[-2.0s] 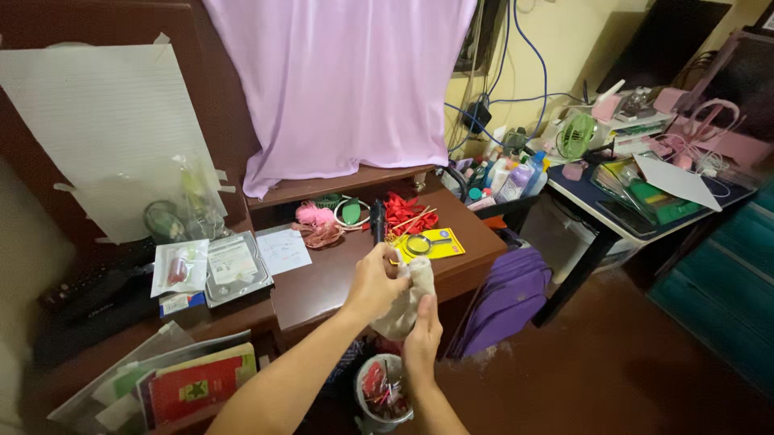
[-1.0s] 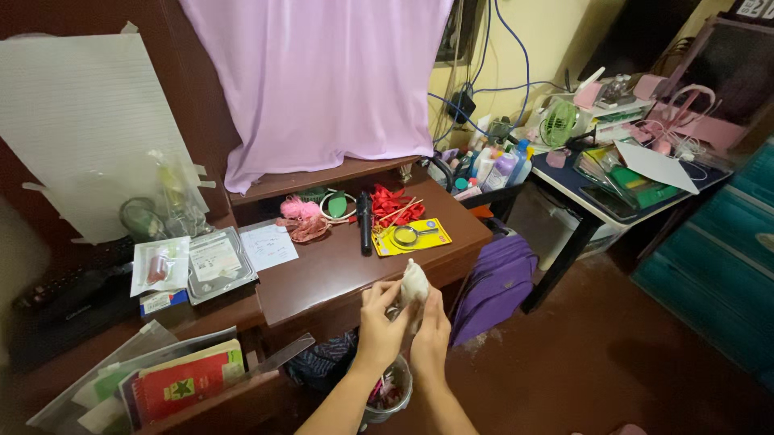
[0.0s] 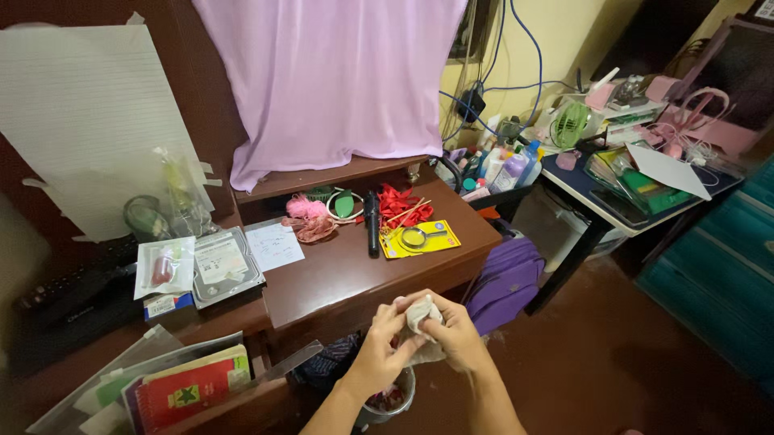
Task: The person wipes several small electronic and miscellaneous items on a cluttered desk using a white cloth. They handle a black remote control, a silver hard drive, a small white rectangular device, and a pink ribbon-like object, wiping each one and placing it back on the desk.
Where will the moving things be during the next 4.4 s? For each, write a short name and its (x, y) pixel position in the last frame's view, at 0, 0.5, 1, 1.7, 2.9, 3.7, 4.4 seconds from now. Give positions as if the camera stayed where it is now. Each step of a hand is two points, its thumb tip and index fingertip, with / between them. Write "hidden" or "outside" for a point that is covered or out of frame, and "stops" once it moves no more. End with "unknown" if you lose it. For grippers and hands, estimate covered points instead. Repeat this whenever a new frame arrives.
white cloth: (422, 321) (416, 325) (425, 327) (403, 337) (402, 349) (387, 313) (398, 329)
small white nozzle bottle: (403, 315) (407, 321) (412, 326) (393, 323) (397, 323) (389, 321) (382, 319)
left hand: (423, 341)/(422, 313) (418, 341)/(418, 321) (410, 345)/(416, 323) (399, 337)/(390, 317) (401, 341)/(391, 316) (393, 356)/(393, 330) (388, 334)/(380, 316)
right hand: (420, 322)/(404, 302) (417, 312)/(399, 303) (426, 297)/(408, 295) (408, 310)/(386, 309) (413, 328)/(397, 320) (392, 310)/(390, 303) (403, 331)/(392, 326)

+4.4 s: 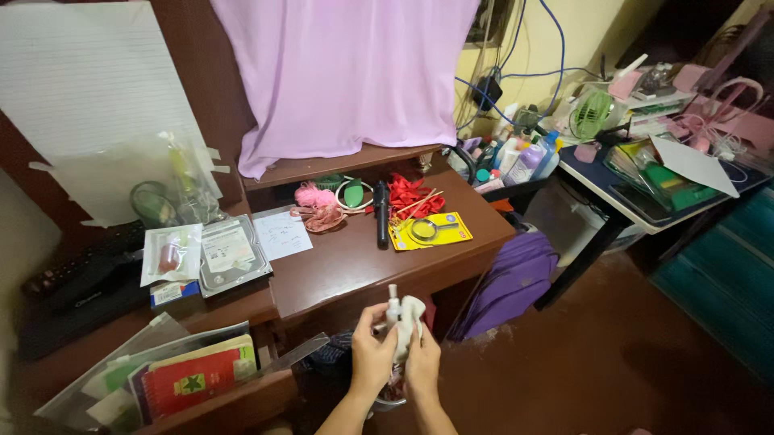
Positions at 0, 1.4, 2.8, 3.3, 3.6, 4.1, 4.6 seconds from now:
white cloth: (409, 321) (302, 277) (364, 276) stops
small white nozzle bottle: (393, 311) (43, 215) (94, 224) stops
pink patterned ribbon: (322, 217) (322, 217) (315, 210) (311, 222) (306, 224) stops
left hand: (399, 326)/(391, 307) (66, 220)/(35, 205) (339, 225)/(343, 218) (340, 231)/(342, 225) (344, 229)/(336, 229) (350, 230)/(348, 228) (341, 223)/(341, 224)
right hand: (414, 324)/(403, 318) (303, 253)/(300, 244) (379, 280)/(372, 263) (368, 284)/(370, 266) stops

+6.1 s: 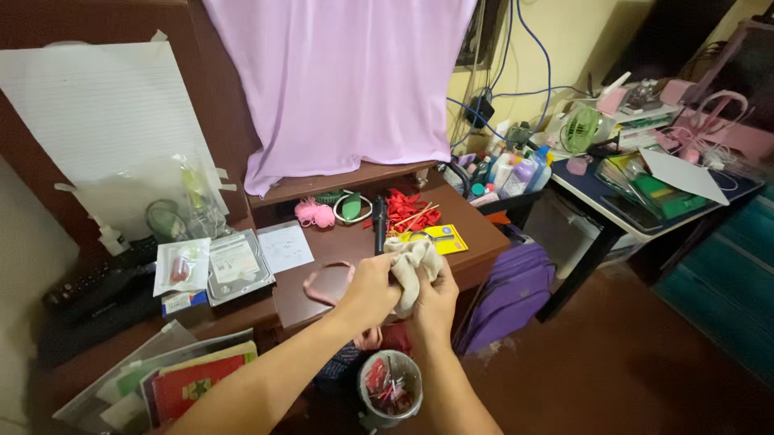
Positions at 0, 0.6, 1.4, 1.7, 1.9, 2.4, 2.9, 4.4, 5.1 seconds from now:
white cloth: (411, 266) (412, 324) (409, 338) (412, 316) (419, 314) (410, 340) (410, 345) (432, 358) (457, 367)
pink patterned ribbon: (328, 285) (384, 298) (394, 403) (394, 391) (399, 337) (405, 323) (410, 310) (422, 314) (429, 314)
left hand: (405, 277)/(411, 268) (399, 324)/(400, 317) (402, 348)/(389, 323) (404, 341)/(391, 328) (406, 342)/(394, 330) (408, 339)/(399, 320) (409, 346)/(401, 317) (418, 303)/(437, 310) (440, 313)/(446, 313)
right hand: (417, 260)/(416, 251) (426, 310)/(400, 297) (408, 328)/(407, 319) (414, 303)/(412, 294) (426, 295)/(421, 293) (421, 319)/(404, 315) (412, 324)/(408, 317) (427, 336)/(421, 333) (444, 345)/(440, 347)

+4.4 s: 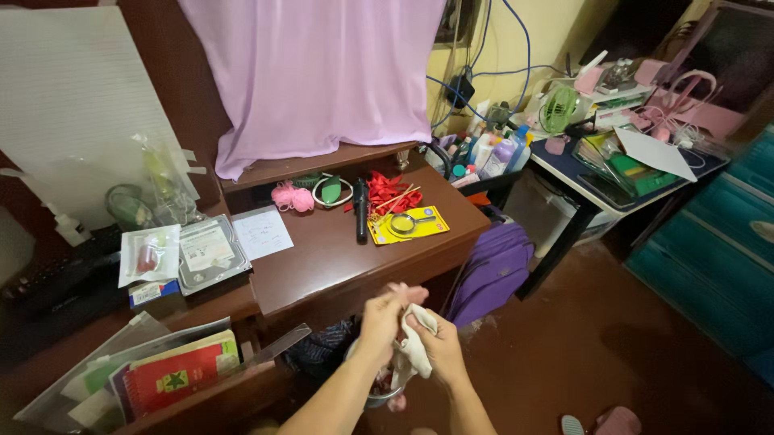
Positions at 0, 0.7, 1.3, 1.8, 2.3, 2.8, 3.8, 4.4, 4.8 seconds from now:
white cloth: (415, 341) (440, 348) (439, 341) (439, 357) (433, 338) (427, 346) (460, 333) (412, 365) (407, 369)
pink patterned ribbon: (405, 297) (412, 297) (412, 308) (389, 290) (395, 311) (392, 314) (369, 325) stops
left hand: (400, 286)/(420, 293) (423, 296)/(429, 295) (419, 325)/(418, 322) (352, 248)/(357, 251) (395, 306)/(402, 303) (385, 304)/(386, 314) (372, 298)/(373, 303) (364, 301)/(362, 309) (352, 297)/(353, 303)
right hand: (410, 318)/(404, 316) (427, 327)/(423, 329) (427, 313)/(424, 319) (427, 335)/(422, 338) (419, 325)/(415, 328) (416, 332)/(410, 331) (465, 307)/(457, 310) (395, 339)/(393, 333) (394, 338)/(391, 337)

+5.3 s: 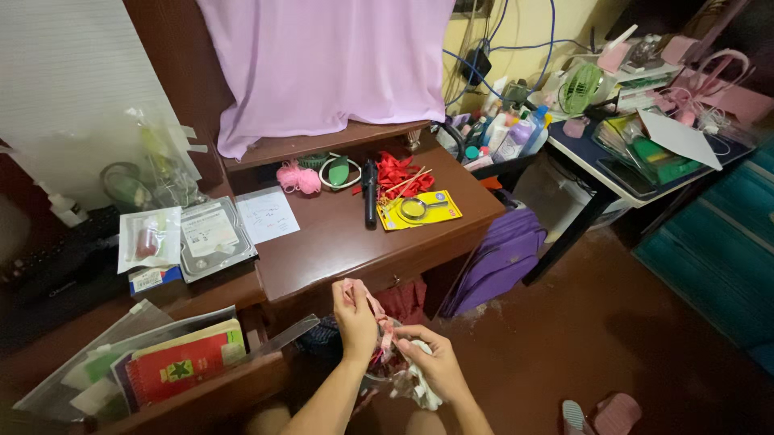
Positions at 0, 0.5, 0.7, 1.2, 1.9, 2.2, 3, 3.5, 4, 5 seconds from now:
white cloth: (418, 377) (415, 346) (421, 339) (422, 339) (423, 351) (422, 354) (407, 356) (412, 366) (479, 341) (511, 357)
pink patterned ribbon: (380, 320) (384, 312) (385, 310) (388, 327) (392, 324) (395, 313) (393, 315) (393, 317) (401, 312) (388, 313)
left hand: (359, 282)/(360, 290) (369, 291)/(369, 297) (367, 293)/(370, 297) (376, 302)/(383, 308) (391, 314)/(388, 319) (393, 306)/(390, 313) (384, 303)/(380, 312) (383, 307)/(383, 316) (375, 308)/(371, 323) (354, 297)/(356, 306)
right hand: (401, 342)/(394, 333) (402, 331)/(404, 315) (410, 324)/(410, 314) (412, 324)/(408, 317) (408, 323)/(407, 317) (413, 323)/(414, 314) (420, 310)/(415, 311) (423, 320)/(414, 313) (439, 310)/(442, 290) (468, 337)/(472, 318)

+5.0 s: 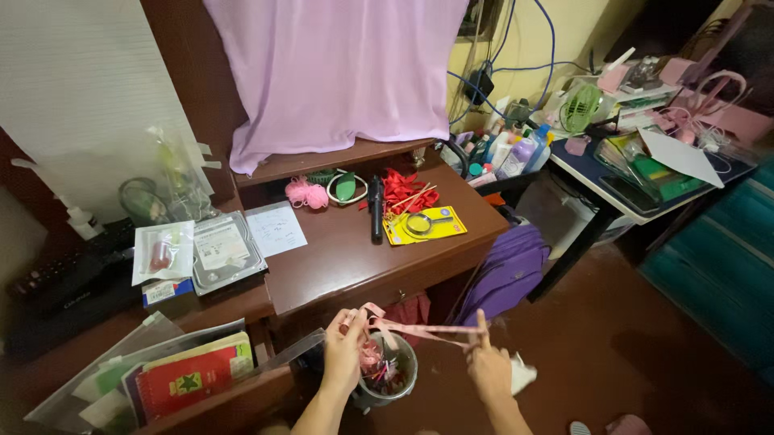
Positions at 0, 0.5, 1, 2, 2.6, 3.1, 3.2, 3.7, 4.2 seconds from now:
white cloth: (518, 373) (513, 428) (418, 385) (405, 396) (459, 392) (431, 336) (418, 346) (435, 345) (417, 372)
pink patterned ribbon: (393, 327) (385, 332) (398, 328) (388, 353) (398, 342) (401, 333) stops
left hand: (361, 311)/(362, 320) (360, 309)/(358, 323) (389, 327)/(393, 337) (388, 306)/(405, 322) (399, 343)/(398, 342) (416, 352)/(415, 330) (412, 350)/(415, 325) (415, 352)/(418, 324) (409, 338)/(405, 326)
right hand: (473, 353)/(477, 333) (460, 395)/(459, 375) (402, 347)/(396, 337) (386, 360)/(384, 357) (428, 359)/(426, 360) (460, 324)/(448, 318) (430, 325)/(421, 322) (464, 325)/(446, 313) (419, 338)/(408, 337)

